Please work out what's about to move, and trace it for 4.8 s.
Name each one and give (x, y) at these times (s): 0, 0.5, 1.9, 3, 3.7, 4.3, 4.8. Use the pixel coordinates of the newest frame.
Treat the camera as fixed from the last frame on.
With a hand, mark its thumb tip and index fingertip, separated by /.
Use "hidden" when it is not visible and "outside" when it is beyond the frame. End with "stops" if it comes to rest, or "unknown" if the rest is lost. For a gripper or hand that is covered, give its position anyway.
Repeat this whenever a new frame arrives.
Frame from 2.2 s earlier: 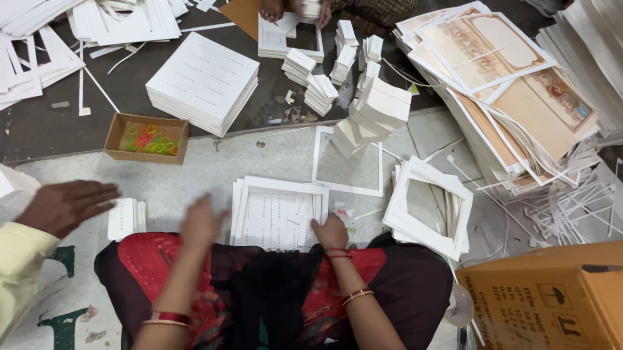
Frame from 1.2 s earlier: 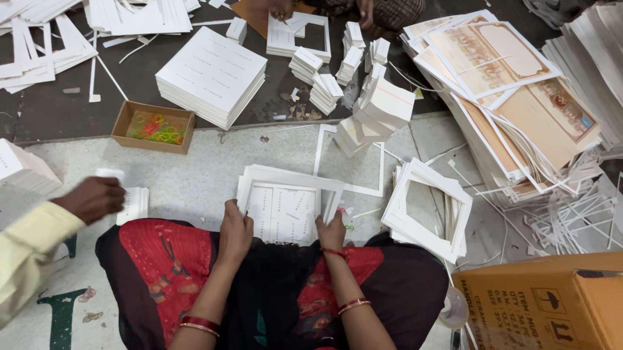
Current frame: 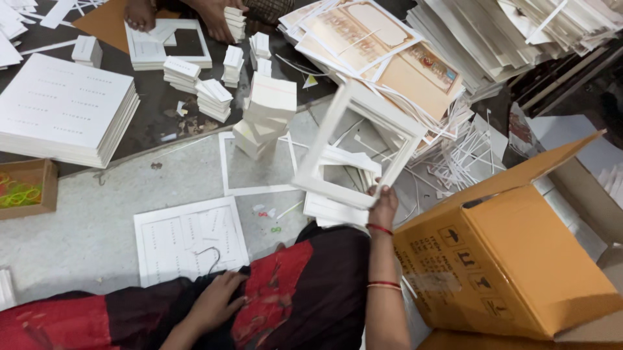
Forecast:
stack of white paper frames: (358, 144) (348, 178) stops
stack of die-cut white card sheets: (191, 243) (191, 243) (187, 230) (183, 217) (177, 219) (178, 220) (182, 222)
left hand: (246, 289)/(248, 272) (243, 283)/(243, 266) (135, 212)/(138, 225) (124, 189)/(146, 208) (117, 192)/(144, 200) stops
right hand: (387, 184)/(377, 179) (381, 189)/(384, 193) (217, 212)/(234, 209) (152, 182)/(165, 192) (153, 185)/(153, 185) (126, 220)/(132, 207) (152, 226)/(139, 209)

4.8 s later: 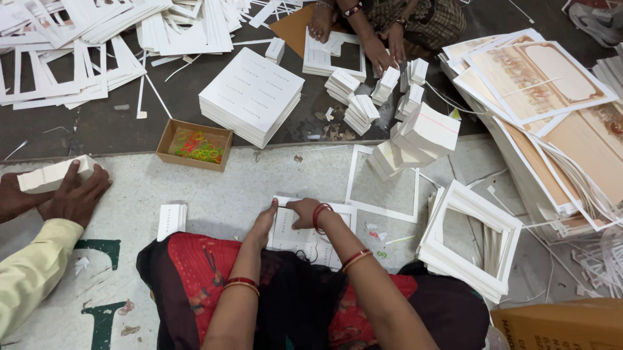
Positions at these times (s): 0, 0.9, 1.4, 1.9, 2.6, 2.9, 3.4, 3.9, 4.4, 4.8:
small stack of white cards: hidden (288, 223) (286, 216) (296, 199) (309, 239) (309, 244) (312, 253) (289, 224) (248, 205) (240, 211)
left hand: (278, 194)/(291, 206) (278, 193)/(293, 206) (279, 194)/(296, 208) (281, 195)/(296, 209) (299, 229)/(305, 229) (293, 232)/(309, 238) (303, 240)/(313, 240) (285, 225)/(292, 218) (249, 193)/(244, 193) (243, 210)/(227, 199)
right hand: (293, 229)/(285, 209) (287, 228)/(280, 214) (280, 211)/(288, 207) (300, 178)/(302, 183) (300, 215)/(304, 218) (325, 210)/(320, 219) (309, 217)/(310, 214) (324, 203)/(315, 208) (307, 264)/(311, 265) (378, 241)/(381, 234)

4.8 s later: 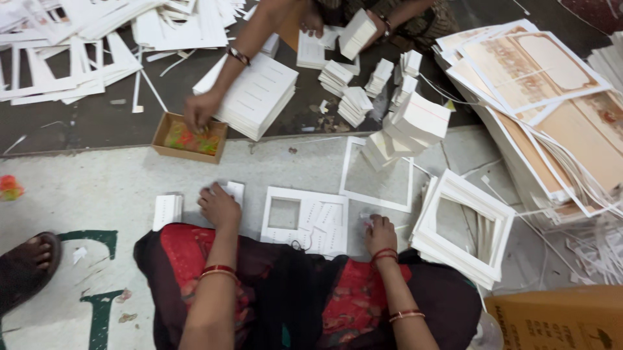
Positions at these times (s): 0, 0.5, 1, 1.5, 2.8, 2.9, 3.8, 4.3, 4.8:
small stack of white cards: hidden (313, 214) (314, 212) (312, 210) (285, 199) (258, 190) (236, 195) stops
left hand: (234, 193)/(218, 183) (312, 204)/(296, 207) (322, 207)/(299, 200) (320, 198)/(311, 199) (291, 196)/(285, 192) (258, 176)/(241, 170) (332, 209)/(323, 202) (342, 203)/(337, 198) (340, 204)/(324, 190)
right hand: (367, 224)/(370, 217) (337, 203)/(349, 206) (335, 209)/(347, 210) (334, 193)/(342, 180) (325, 186)/(328, 188) (325, 186)/(328, 188) (325, 188)/(331, 189) (342, 181)/(342, 187) (342, 173)/(343, 189)

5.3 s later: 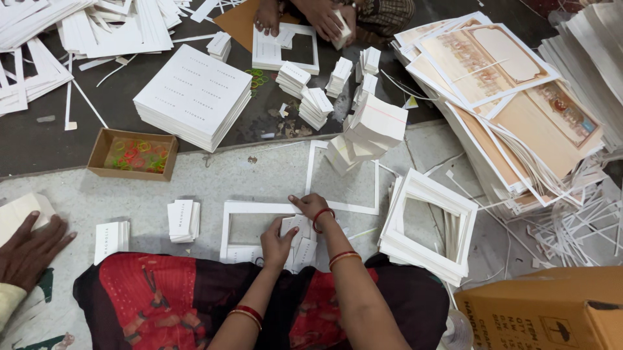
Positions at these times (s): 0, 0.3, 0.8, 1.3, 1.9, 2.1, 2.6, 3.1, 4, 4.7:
small stack of white cards: (294, 229) (295, 231) (290, 226) (292, 225) (297, 230) (294, 228) (294, 228) (291, 232) (273, 224) (269, 248)
left hand: (298, 228)/(290, 219) (295, 228)/(288, 221) (295, 223)/(292, 212) (303, 227)/(295, 217) (304, 233)/(300, 223) (302, 227)/(298, 221) (301, 228)/(298, 219) (299, 234)/(293, 224) (280, 225)/(275, 216) (259, 240)/(267, 235)
right hand: (286, 196)/(301, 212) (288, 195)/(299, 212) (304, 194)/(308, 200) (311, 193)/(305, 198) (301, 194)/(300, 204) (304, 198)/(301, 204) (308, 198)/(303, 204) (308, 203)/(311, 219) (306, 206)/(300, 209) (264, 257)/(285, 227)

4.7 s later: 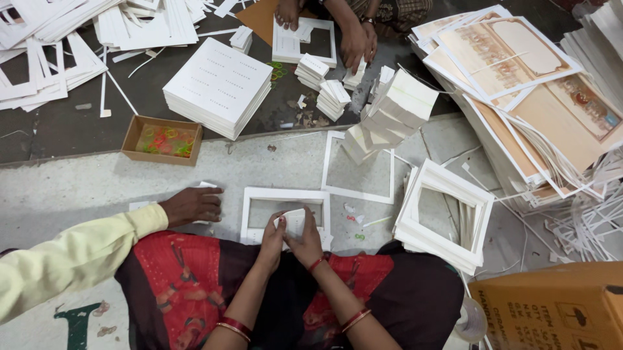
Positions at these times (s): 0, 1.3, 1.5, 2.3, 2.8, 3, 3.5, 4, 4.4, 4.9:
small stack of white cards: (292, 224) (292, 243) (295, 261) (211, 206) (206, 205) (205, 205) (201, 204) stops
thin bunch of white cards: hidden hidden hidden hidden (265, 219) (255, 209) (201, 198) stops
left hand: (283, 216)/(290, 213) (295, 242)/(290, 228) (299, 263)/(293, 244) (210, 194)/(202, 184) (250, 203)/(254, 193) (255, 207)/(251, 192) (197, 193)/(179, 181) (248, 221)/(232, 214) (251, 215)/(244, 218) (251, 210)/(245, 218)
right hand: (287, 232)/(307, 205) (304, 238)/(306, 223) (306, 254)/(299, 241) (320, 240)/(333, 235) (275, 210)/(277, 207) (257, 206)/(261, 199) (292, 217)/(296, 214) (251, 239)/(253, 222) (245, 236)/(251, 226) (249, 223)/(260, 230)

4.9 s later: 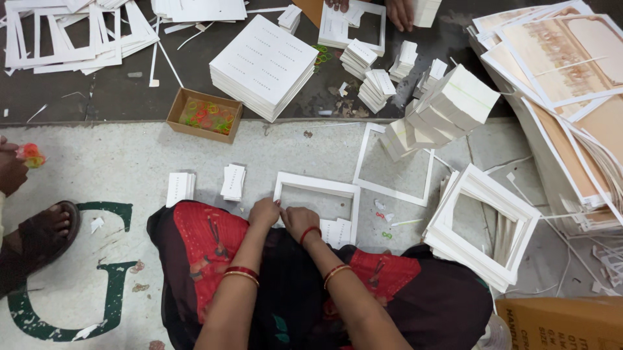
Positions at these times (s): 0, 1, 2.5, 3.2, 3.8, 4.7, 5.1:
small stack of white cards: (281, 220) (299, 224) (306, 240) (307, 227) (320, 236) (317, 224) (316, 224)
left hand: (282, 196)/(275, 204) (292, 231)/(291, 217) (293, 251)/(299, 246) (297, 226)/(291, 214) (303, 223)/(308, 226) (319, 229)/(307, 223) (308, 214)/(307, 210)
right hand: (279, 210)/(289, 218) (299, 211)/(296, 207) (313, 232)/(304, 228) (309, 218)/(303, 208) (340, 216)/(326, 229) (337, 211)/(333, 215) (342, 202)/(332, 207)

